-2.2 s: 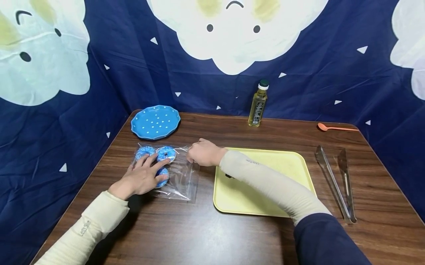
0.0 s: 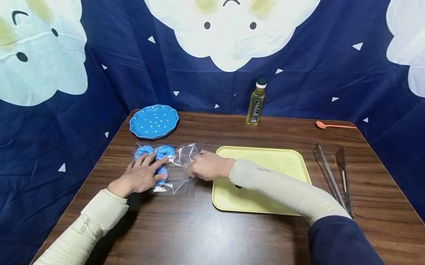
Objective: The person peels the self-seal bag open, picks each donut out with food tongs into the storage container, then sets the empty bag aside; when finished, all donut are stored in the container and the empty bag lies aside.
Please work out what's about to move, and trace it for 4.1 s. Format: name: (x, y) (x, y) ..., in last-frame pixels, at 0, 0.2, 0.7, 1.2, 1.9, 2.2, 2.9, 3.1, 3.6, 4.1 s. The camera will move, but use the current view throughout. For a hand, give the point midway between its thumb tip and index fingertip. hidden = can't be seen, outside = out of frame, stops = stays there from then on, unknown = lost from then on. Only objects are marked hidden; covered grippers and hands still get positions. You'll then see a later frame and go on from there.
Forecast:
metal food tongs: (337, 180) (337, 180) (337, 180) (337, 180) (337, 180) (337, 180) (335, 181) (336, 181) (340, 173) (320, 161)
right hand: (191, 176) (195, 176) (200, 176) (205, 175) (266, 173) (302, 172) (333, 190) (331, 194) (337, 183) (316, 168)

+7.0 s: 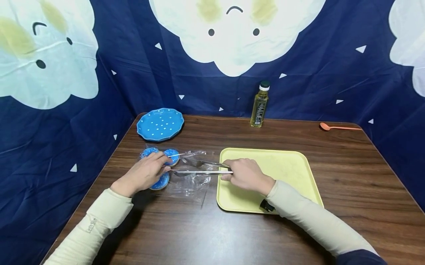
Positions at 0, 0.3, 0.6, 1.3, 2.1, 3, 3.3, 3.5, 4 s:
metal food tongs: (208, 168) (206, 166) (206, 165) (201, 164) (197, 159) (213, 162) (219, 171) (215, 171) (214, 171)
blue frosted donut: (171, 157) (171, 157) (171, 157) (171, 157) (171, 153) (184, 162) (188, 167) stops
right hand: (217, 174) (216, 174) (215, 170) (210, 168) (204, 164) (221, 168) (227, 179) (223, 180) (221, 178)

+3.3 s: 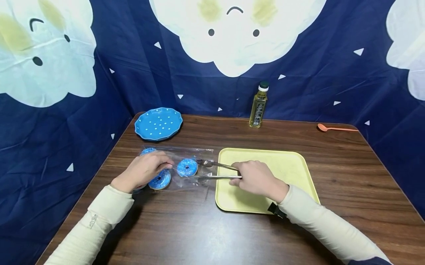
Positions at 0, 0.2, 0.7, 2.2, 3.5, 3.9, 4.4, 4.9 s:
metal food tongs: (218, 171) (214, 171) (213, 171) (268, 164) (250, 161) (235, 166) (226, 168) (211, 172)
blue frosted donut: (187, 167) (187, 168) (189, 169) (242, 158) (245, 156) stops
right hand: (227, 179) (222, 180) (220, 179) (275, 173) (259, 167) (245, 170) (233, 171) (220, 175)

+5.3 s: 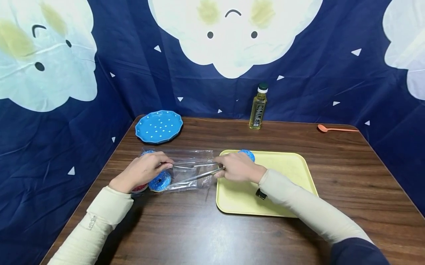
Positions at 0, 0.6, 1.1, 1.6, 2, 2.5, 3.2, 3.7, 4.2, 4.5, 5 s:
metal food tongs: (197, 172) (202, 170) (217, 166) (219, 165) (238, 163) (261, 163) (290, 163) (301, 168) (305, 172) stops
blue frosted donut: (159, 180) (169, 177) (188, 170) (194, 167) (210, 165) (234, 157) (263, 155) (274, 159) (279, 162) stops
right hand: (207, 169) (214, 171) (227, 171) (226, 170) (245, 166) (270, 173) (299, 177) (310, 184) (314, 187) stops

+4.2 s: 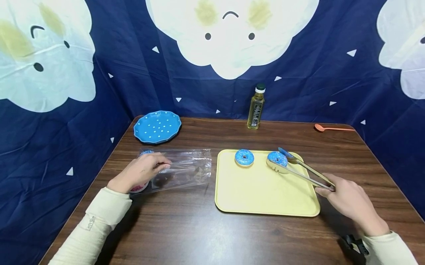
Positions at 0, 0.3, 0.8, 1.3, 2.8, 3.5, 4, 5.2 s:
metal food tongs: (303, 171) (303, 171) (304, 168) (286, 160) (219, 171) (186, 170) (170, 169) (206, 168)
pink frosted donut: (139, 187) (139, 187) (139, 187) (139, 187) (139, 187) (139, 187) (139, 187) (181, 172)
right hand: (312, 185) (311, 185) (312, 182) (295, 170) (227, 177) (198, 174) (181, 169) (218, 174)

